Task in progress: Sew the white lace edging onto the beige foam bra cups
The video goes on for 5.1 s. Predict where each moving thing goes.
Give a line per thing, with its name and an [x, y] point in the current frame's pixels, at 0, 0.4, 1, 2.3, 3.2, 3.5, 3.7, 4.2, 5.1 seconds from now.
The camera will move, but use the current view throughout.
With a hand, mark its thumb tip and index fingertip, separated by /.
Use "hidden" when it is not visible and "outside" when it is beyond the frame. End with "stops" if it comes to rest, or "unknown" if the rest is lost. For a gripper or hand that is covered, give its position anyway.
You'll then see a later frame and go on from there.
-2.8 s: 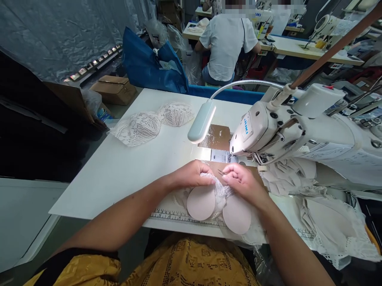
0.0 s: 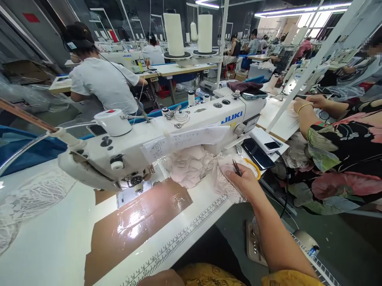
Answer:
black thread snips: [237, 168] [260, 175] [177, 211] [168, 221] stops
beige foam cup with white lace: [227, 176] [248, 164] [125, 268] outside outside stops
beige foam cup with white lace: hidden hidden hidden hidden outside outside outside [98, 281] outside
right hand: [227, 170]/[227, 172] [240, 171]/[240, 170] [172, 215]/[171, 205] unknown

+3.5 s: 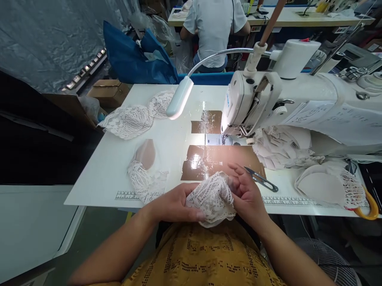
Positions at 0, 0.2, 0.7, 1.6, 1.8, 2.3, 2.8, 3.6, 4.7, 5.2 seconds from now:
beige foam cup with white lace: [212, 199] [210, 194] [212, 181] [192, 195] [192, 194] [198, 197] [206, 177] [214, 159] [210, 139] [179, 156]
left hand: [207, 217]/[215, 205] [209, 206]/[211, 198] [195, 181]/[207, 169] [200, 197]/[200, 193] [200, 192]/[201, 190] [207, 186]/[207, 188] unknown
right hand: [221, 191]/[224, 171] [227, 182]/[221, 190] [218, 182]/[225, 192] [205, 189]/[208, 194] [204, 186]/[208, 192] [210, 183]/[211, 186] [228, 168]/[226, 169] [231, 158]/[222, 161] [233, 156]/[221, 149] [231, 155]/[222, 149]

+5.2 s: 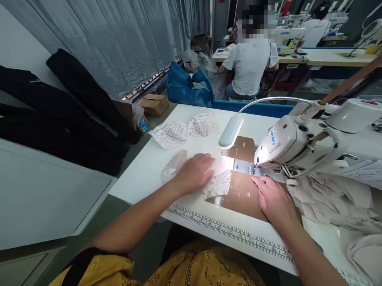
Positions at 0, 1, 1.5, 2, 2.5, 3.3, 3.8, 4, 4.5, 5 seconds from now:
beige foam cup with white lace: [215, 176] [186, 171] [176, 164] stops
beige foam cup with white lace: hidden [335, 241] [253, 217] [246, 233] [235, 224] [239, 233] [236, 230] [239, 229] [243, 227] [235, 170]
left hand: [212, 171]/[214, 164] [200, 188]/[199, 175] [221, 195]/[228, 196] [235, 222]/[239, 201] [220, 189]/[234, 197] [237, 234]/[240, 213] [247, 215]/[241, 220] [248, 213]/[244, 219] [248, 197]/[238, 202] [244, 178]/[242, 185]
right hand: [263, 187]/[252, 178] [306, 236]/[305, 223] [276, 224]/[280, 229] [251, 228]/[252, 218] [256, 220]/[254, 225] [245, 222]/[245, 227] [250, 213]/[252, 220] [250, 211]/[248, 210] [262, 206]/[256, 202] [274, 189]/[264, 188]

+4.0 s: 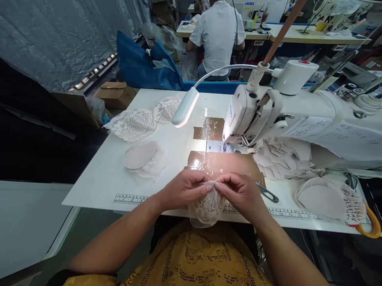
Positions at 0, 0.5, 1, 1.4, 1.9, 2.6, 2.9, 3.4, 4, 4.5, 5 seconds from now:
beige foam cup with white lace: [207, 204] [209, 202] [205, 152] [213, 161] [210, 150] [209, 146] [210, 148] [208, 142] [217, 174] [212, 173] [211, 168]
left hand: [213, 189]/[211, 195] [211, 173]/[205, 181] [214, 158]/[214, 165] [227, 165]/[224, 169] [222, 154]/[223, 154] [215, 148]/[222, 144] [205, 156]/[215, 152] [200, 150]/[208, 148] [220, 166]/[227, 162] [215, 162]/[220, 156] [218, 157]/[222, 150]
right hand: [216, 186]/[215, 186] [225, 179]/[222, 177] [239, 162]/[231, 163] [232, 168]/[227, 171] [233, 163]/[224, 159] [235, 166]/[223, 159] [236, 165]/[224, 160] [236, 166]/[224, 163] [238, 162]/[228, 159] [232, 165]/[226, 165] [236, 161]/[227, 159]

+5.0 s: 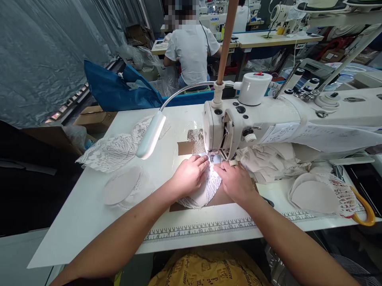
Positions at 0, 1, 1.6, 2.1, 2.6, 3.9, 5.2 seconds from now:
beige foam cup with white lace: [201, 184] [199, 180] [199, 181] [196, 178] [197, 179] [192, 162] [195, 178]
left hand: [206, 172]/[209, 163] [205, 180]/[203, 185] [203, 184]/[211, 182] [205, 187]/[214, 183] [205, 185]/[213, 175] [202, 170]/[212, 167] unknown
right hand: [225, 172]/[216, 171] [226, 175]/[217, 174] [230, 188]/[218, 189] [231, 189]/[217, 187] [230, 189]/[217, 186] [225, 174]/[213, 169] [224, 172]/[214, 166]

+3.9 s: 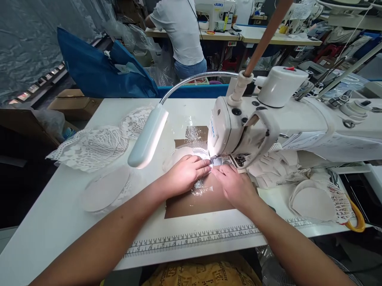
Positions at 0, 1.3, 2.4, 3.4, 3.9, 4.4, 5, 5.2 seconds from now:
beige foam cup with white lace: [191, 163] [194, 181] [195, 174] [194, 162] [194, 159] [195, 162] [196, 159] [194, 158]
right hand: [226, 178]/[213, 171] [226, 175]/[214, 169] [222, 176]/[212, 167] [223, 176]/[212, 167] [224, 179]/[211, 173] [223, 175]/[212, 166] [216, 177]/[212, 170] [212, 175]/[212, 176]

